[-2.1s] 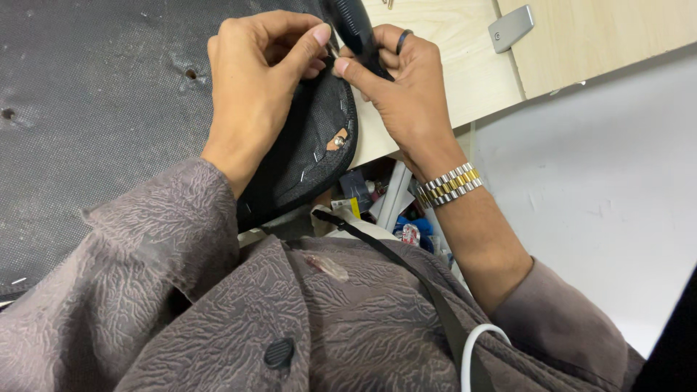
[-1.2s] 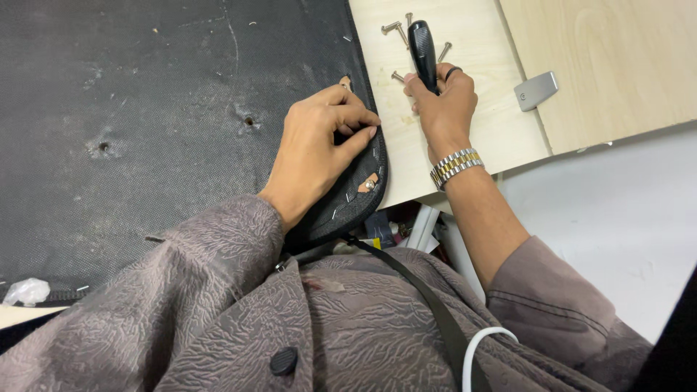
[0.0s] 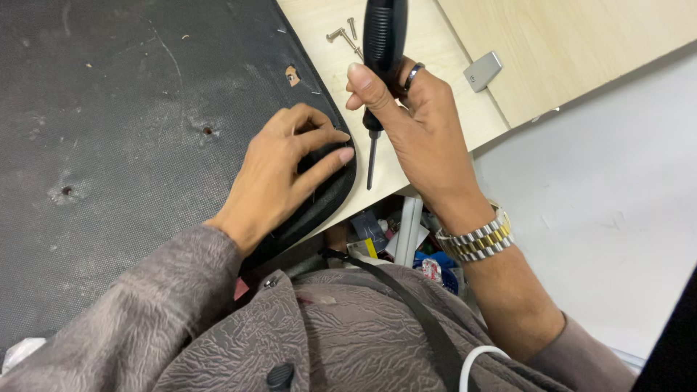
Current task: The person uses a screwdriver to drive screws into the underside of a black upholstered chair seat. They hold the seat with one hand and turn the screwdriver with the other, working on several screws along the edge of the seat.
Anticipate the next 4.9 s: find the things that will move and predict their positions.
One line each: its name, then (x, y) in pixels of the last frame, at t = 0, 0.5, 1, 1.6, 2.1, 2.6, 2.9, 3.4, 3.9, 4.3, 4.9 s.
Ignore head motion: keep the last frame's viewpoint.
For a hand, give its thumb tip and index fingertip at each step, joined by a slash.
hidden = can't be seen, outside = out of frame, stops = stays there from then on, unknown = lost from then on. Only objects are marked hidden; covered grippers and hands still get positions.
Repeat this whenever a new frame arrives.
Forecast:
black-handled screwdriver: (380, 68) (383, 65) (385, 66) (396, 72) (414, 88) (404, 88) (402, 89) (388, 86) (383, 80) (378, 70) (380, 78)
left hand: (346, 160)/(341, 141) (351, 174)/(345, 158) (347, 170)/(343, 153) (341, 165)/(337, 150) (335, 165)/(329, 150) (333, 162)/(329, 150) (334, 161)/(331, 147) (335, 163)/(331, 151) (337, 164)/(329, 153) (340, 159)/(336, 146) (340, 158)/(337, 147)
right hand: (358, 79)/(356, 98) (355, 90)/(342, 79) (354, 94)/(341, 82) (359, 90)/(357, 71) (377, 103)/(381, 102) (366, 106)/(371, 102) (364, 104)/(370, 102) (345, 110)/(360, 105) (341, 115)/(353, 88) (341, 108)/(350, 86) (339, 92)/(360, 72)

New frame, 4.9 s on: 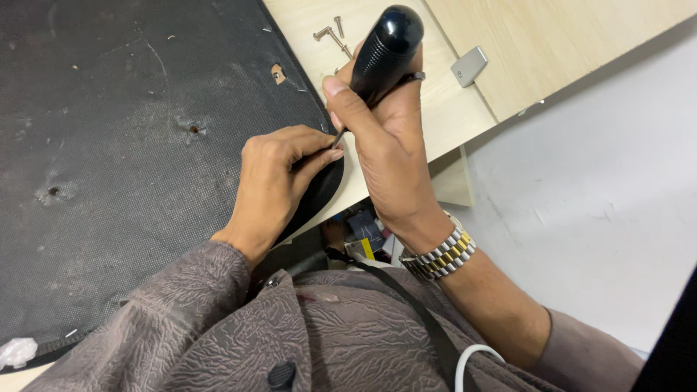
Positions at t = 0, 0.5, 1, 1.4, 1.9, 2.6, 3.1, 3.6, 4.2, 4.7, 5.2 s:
black-handled screwdriver: (376, 71) (373, 80) (375, 102) (381, 79) (385, 81) (365, 95) (365, 83) (349, 88) (351, 75) (350, 78) (347, 94)
silver screw: (332, 148) (345, 150) (343, 151) (341, 153) (348, 150) (348, 152) (353, 150) (350, 152) (347, 154) hidden hidden
left hand: (338, 154)/(334, 142) (340, 158)/(339, 145) (341, 165)/(339, 152) (342, 160)/(340, 148) (344, 160)/(341, 146) (341, 164)/(338, 153) (349, 162)/(342, 150) (343, 166)/(345, 154) (349, 162)/(340, 151) (347, 164)/(337, 153) (338, 162)/(333, 152)
right hand: (335, 87)/(356, 65) (327, 102)/(342, 89) (312, 125)/(348, 125) (336, 104)/(355, 72) (431, 64)/(362, 75) (373, 50)/(345, 88) (389, 17)/(338, 94) (364, 86)/(359, 66) (342, 124)/(344, 90) (338, 132)/(344, 105) (328, 139)/(339, 105)

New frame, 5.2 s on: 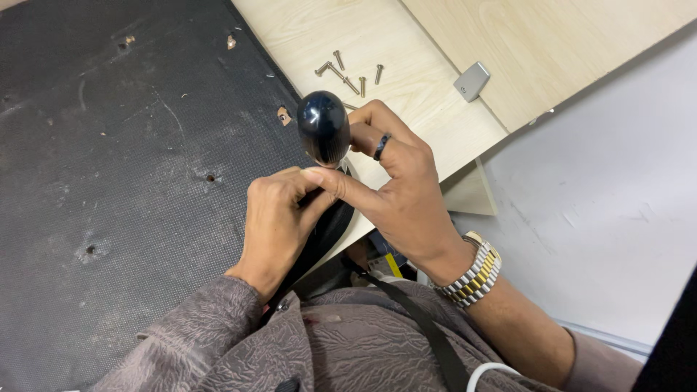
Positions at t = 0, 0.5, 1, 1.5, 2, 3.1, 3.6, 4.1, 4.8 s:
black-handled screwdriver: (325, 133) (337, 120) (344, 124) (344, 114) (351, 105) (355, 102) (350, 105) (348, 109) (337, 100)
left hand: (335, 190)/(328, 180) (338, 186)/(333, 176) (338, 184)/(333, 176) (340, 187)/(337, 176) (341, 187)/(340, 173) (341, 188)/(338, 160) (343, 190)/(335, 176) stops
right hand: (312, 177)/(320, 143) (320, 176)/(331, 145) (319, 175)/(326, 141) (329, 160)/(330, 138) (335, 152)/(338, 120) (335, 150)/(336, 124) (326, 157)/(331, 116) (322, 157)/(336, 133) (327, 148)/(337, 131)

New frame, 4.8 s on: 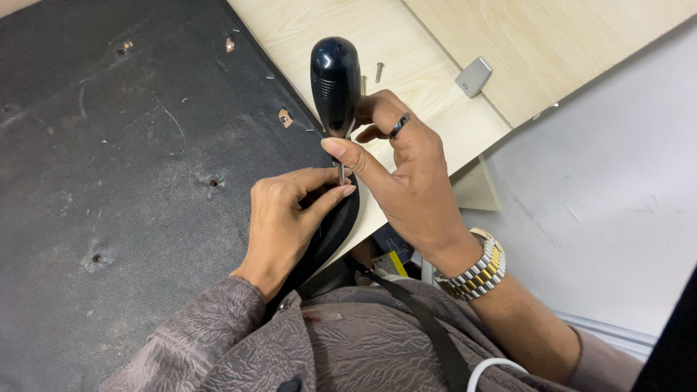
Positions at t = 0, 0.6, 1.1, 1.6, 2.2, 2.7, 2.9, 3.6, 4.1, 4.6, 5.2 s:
black-handled screwdriver: (337, 100) (347, 104) (351, 93) (352, 97) (371, 125) (383, 152) (393, 165) (366, 169) (358, 121) (364, 113) (365, 110)
silver screw: (342, 184) (343, 189) (347, 184) (347, 192) (357, 195) hidden hidden hidden (362, 199) (367, 195) (368, 193)
left hand: (347, 189)/(338, 177) (350, 194)/(343, 178) (350, 190)/(345, 176) (350, 177)/(341, 140) (368, 173)/(355, 148) (369, 182)/(366, 169) (366, 190)/(366, 182) (368, 190)/(346, 187) (354, 180)/(346, 152) (367, 166)/(349, 127) (365, 158)/(349, 109)
right hand: (327, 148)/(337, 131) (325, 150)/(340, 126) (334, 134)/(346, 89) (347, 132)/(344, 106) (383, 86)/(359, 90) (383, 102)/(373, 165) (377, 111)/(376, 187) (359, 102)/(353, 174) (323, 143)/(362, 71) (362, 126)/(366, 90) (357, 128)/(356, 91)

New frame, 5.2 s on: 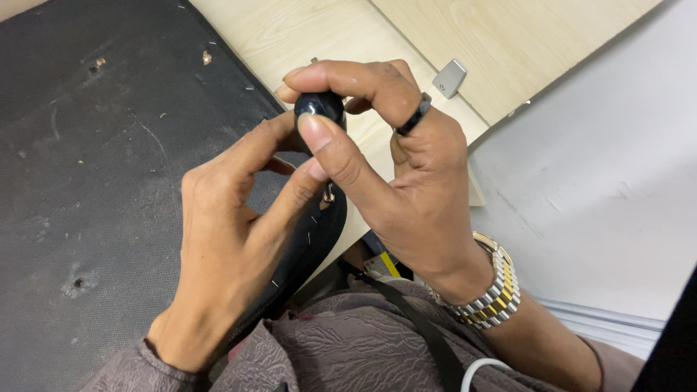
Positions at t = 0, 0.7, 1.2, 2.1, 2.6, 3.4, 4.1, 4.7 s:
black-handled screwdriver: (322, 114) (331, 129) (329, 128) (330, 127) (335, 126) (343, 128) (324, 124) (313, 129)
left hand: (329, 162)/(312, 114) (332, 167)/(311, 129) (340, 178)/(329, 151) (334, 201)/(328, 186) (336, 201)/(329, 183) (340, 201)/(326, 188) (338, 201)/(331, 185) (332, 201)/(330, 191)
right hand: (311, 133)/(307, 96) (293, 142)/(298, 111) (327, 120)/(327, 86) (301, 143)/(305, 96) (352, 112)/(315, 74) (351, 107)/(338, 100) (358, 89)/(315, 92) (330, 113)/(315, 105)

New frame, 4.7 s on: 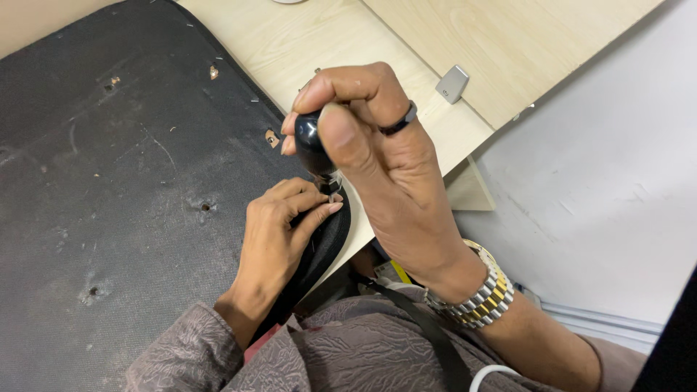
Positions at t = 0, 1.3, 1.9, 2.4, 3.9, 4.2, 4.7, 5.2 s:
black-handled screwdriver: (313, 146) (317, 118) (308, 124) (300, 123) (306, 126) (317, 122) (320, 130) (322, 140)
right hand: (329, 130)/(314, 122) (309, 128)/(312, 91) (322, 130)/(311, 101) (312, 133)/(303, 92) (320, 125)/(293, 92) (303, 146)/(299, 120) (288, 159)/(292, 90) (290, 165)/(296, 122)

